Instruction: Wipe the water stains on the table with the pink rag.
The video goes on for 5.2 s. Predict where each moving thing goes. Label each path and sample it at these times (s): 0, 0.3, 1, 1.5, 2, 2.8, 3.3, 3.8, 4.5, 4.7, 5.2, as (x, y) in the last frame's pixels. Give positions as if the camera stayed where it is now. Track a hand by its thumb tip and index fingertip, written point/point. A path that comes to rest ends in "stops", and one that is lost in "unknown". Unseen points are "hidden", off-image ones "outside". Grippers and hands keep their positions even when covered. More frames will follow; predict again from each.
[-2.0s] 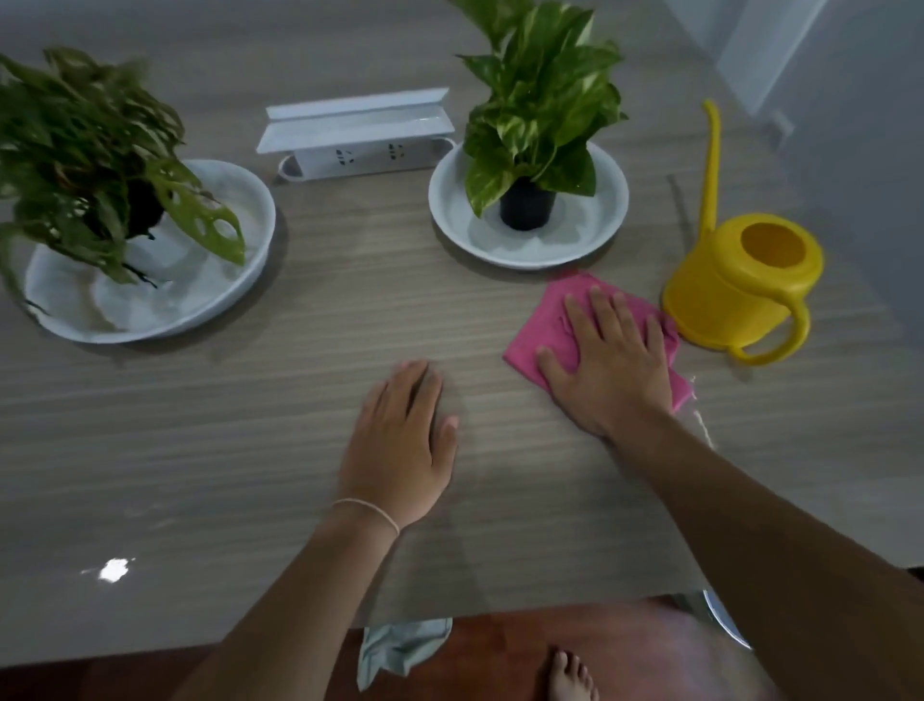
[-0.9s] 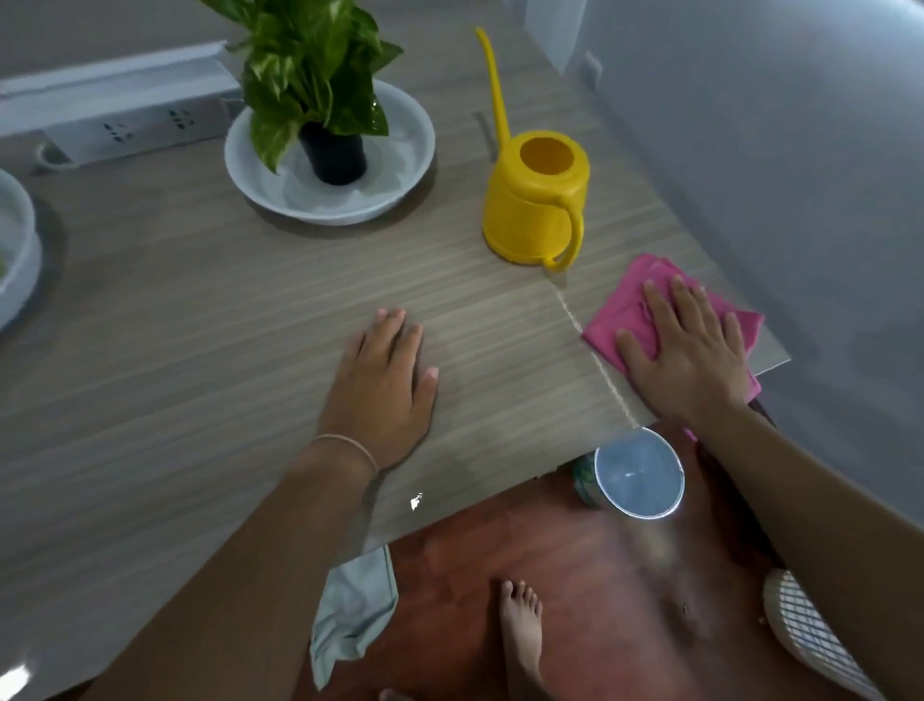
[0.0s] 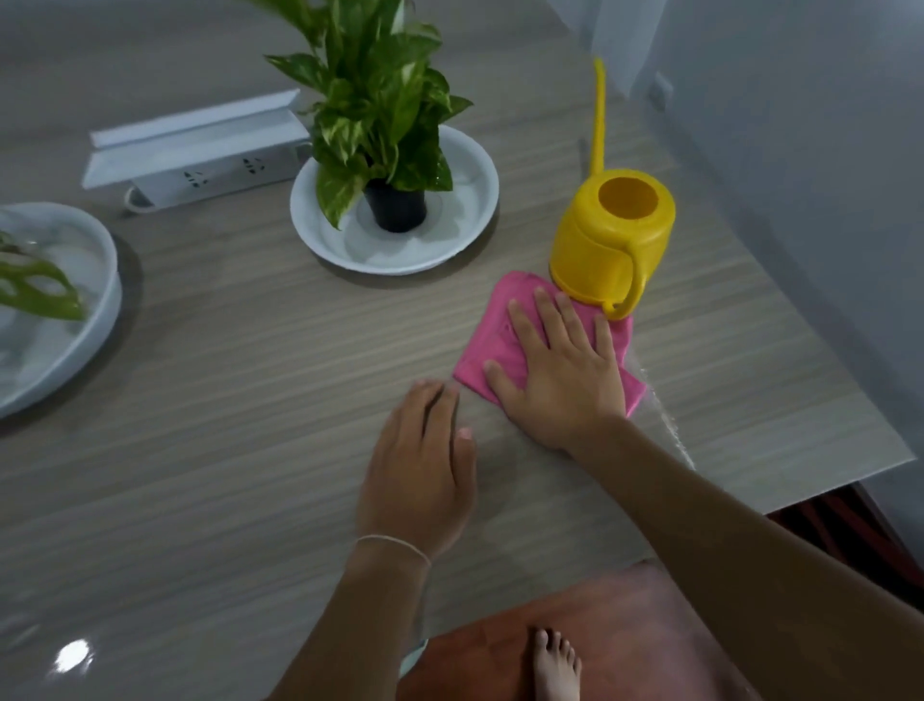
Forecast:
pink rag: (546, 354) (542, 288) (543, 300) (707, 431) (597, 379) (403, 398) (197, 592) (204, 291) outside outside outside
yellow watering can: (611, 237) (619, 188) (619, 152) (619, 152) (619, 152) (619, 152) (619, 152) hidden hidden hidden hidden
left hand: (458, 426)/(448, 392) (459, 425)/(447, 389) (454, 436)/(446, 385) (440, 438)/(437, 386) (446, 434)/(439, 379) (226, 454)/(237, 420) outside outside outside outside outside
right hand: (491, 361)/(517, 299) (489, 293)/(515, 240) (490, 306)/(516, 256) (643, 440)/(673, 374) (538, 399)/(554, 340) (337, 423)/(365, 349) (130, 670)/(155, 555) (132, 311)/(182, 260) outside outside outside

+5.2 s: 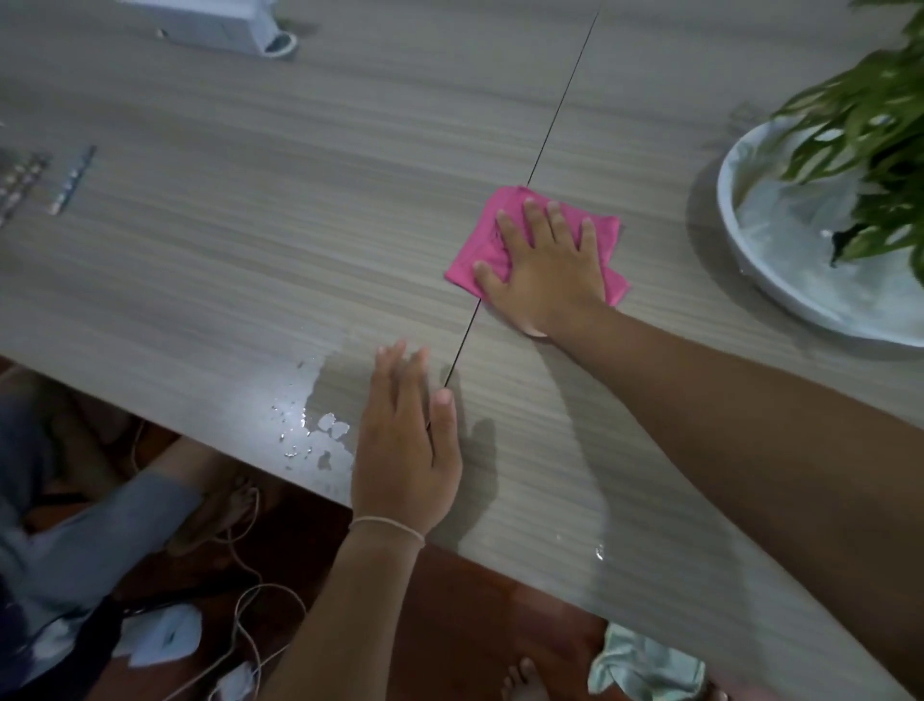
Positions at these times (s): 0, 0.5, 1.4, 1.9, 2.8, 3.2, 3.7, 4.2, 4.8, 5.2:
pink rag: (537, 253) (602, 387) outside (688, 333) (830, 402) outside outside (549, 443) (584, 465) (764, 480)
left hand: (439, 387)/(424, 349) (460, 398)/(445, 367) (671, 466)/(639, 409) (596, 417)/(566, 381) (636, 432)/(592, 392) (665, 451)/(616, 403) (657, 450)/(623, 400) (450, 370)/(457, 338) (525, 370)/(522, 345) (612, 424)/(583, 385)
right hand: (480, 263)/(506, 215) (538, 403)/(558, 332) outside (624, 346)/(634, 285) (757, 417)/(766, 346) outside (841, 526)/(852, 448) (469, 482)/(485, 390) (514, 493)/(522, 406) (698, 509)/(705, 419)

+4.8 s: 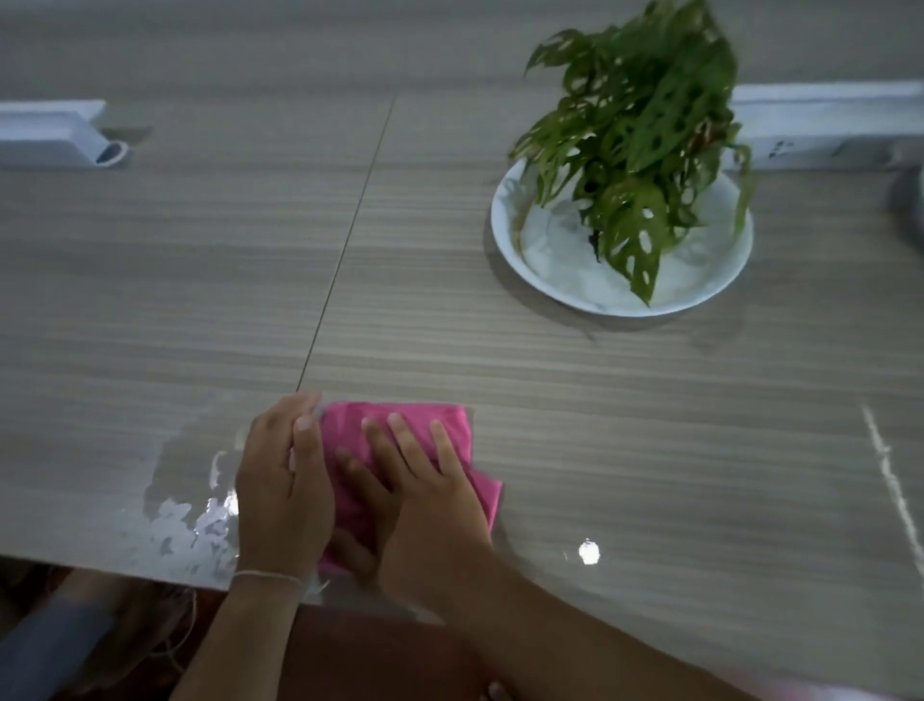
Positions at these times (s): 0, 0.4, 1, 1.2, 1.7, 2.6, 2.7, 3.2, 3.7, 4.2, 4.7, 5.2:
pink rag: (404, 484) (554, 458) (876, 352) (851, 380) (498, 521) (372, 349) (388, 401) (756, 494) outside (848, 293) (848, 365) (829, 358)
left hand: (300, 418)/(315, 393) (412, 443)/(395, 413) (558, 423)/(529, 386) (553, 424)/(524, 385) (333, 432)/(326, 401) (264, 467)/(251, 420) (262, 466)/(251, 427) (495, 445)/(492, 400) (715, 441)/(684, 388) (709, 437)/(679, 385) stops
right hand: (333, 528)/(342, 445) (497, 498)/(503, 418) (812, 347)/(831, 300) (785, 379)/(804, 329) (430, 574)/(446, 480) (312, 375)/(336, 319) (325, 433)/(346, 367) (688, 527)/(691, 446) (882, 545)/(891, 470) (789, 304)/(799, 260) (790, 380)/(791, 324) (765, 366)/(779, 313)

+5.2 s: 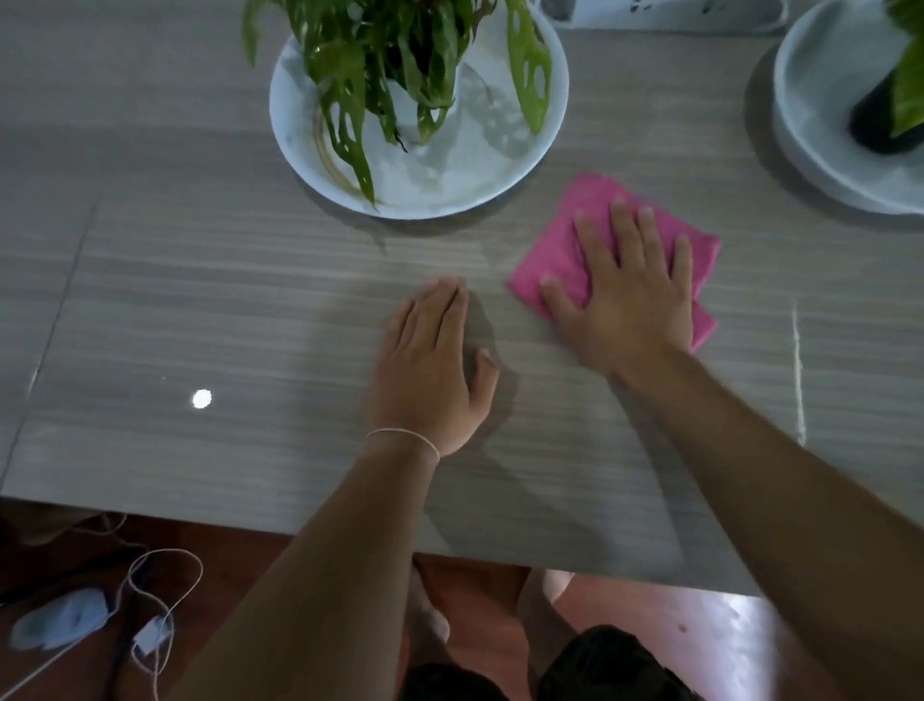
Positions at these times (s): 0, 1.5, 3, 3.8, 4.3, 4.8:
pink rag: (618, 267) (741, 350) (552, 432) (286, 404) (608, 410) outside
left hand: (477, 350)/(456, 291) (568, 382)/(530, 307) (367, 384)/(323, 328) (151, 391)/(125, 342) (388, 349)/(374, 299) (782, 353)/(747, 290)
right hand: (549, 276)/(588, 216) (672, 350)/(707, 281) (475, 446)/(516, 372) (213, 440)/(241, 352) (535, 422)/(566, 341) outside

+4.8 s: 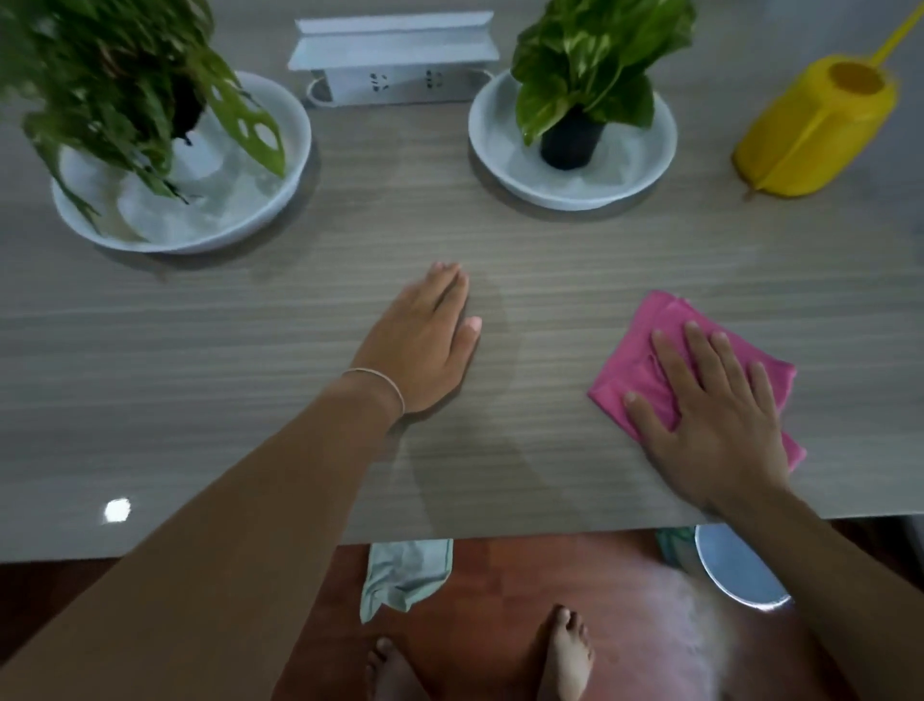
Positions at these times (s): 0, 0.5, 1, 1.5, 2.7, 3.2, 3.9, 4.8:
pink rag: (696, 390) (522, 365) (166, 373) (374, 308) (212, 401) outside outside outside
left hand: (470, 317)/(456, 276) (276, 333)/(266, 291) (28, 360)/(39, 326) (245, 302)/(250, 260) (33, 361)/(47, 319) outside outside outside
right hand: (631, 393)/(658, 337) (459, 377)/(494, 320) (96, 417)/(127, 342) (311, 326)/(349, 270) (132, 420)/(198, 361) outside outside outside

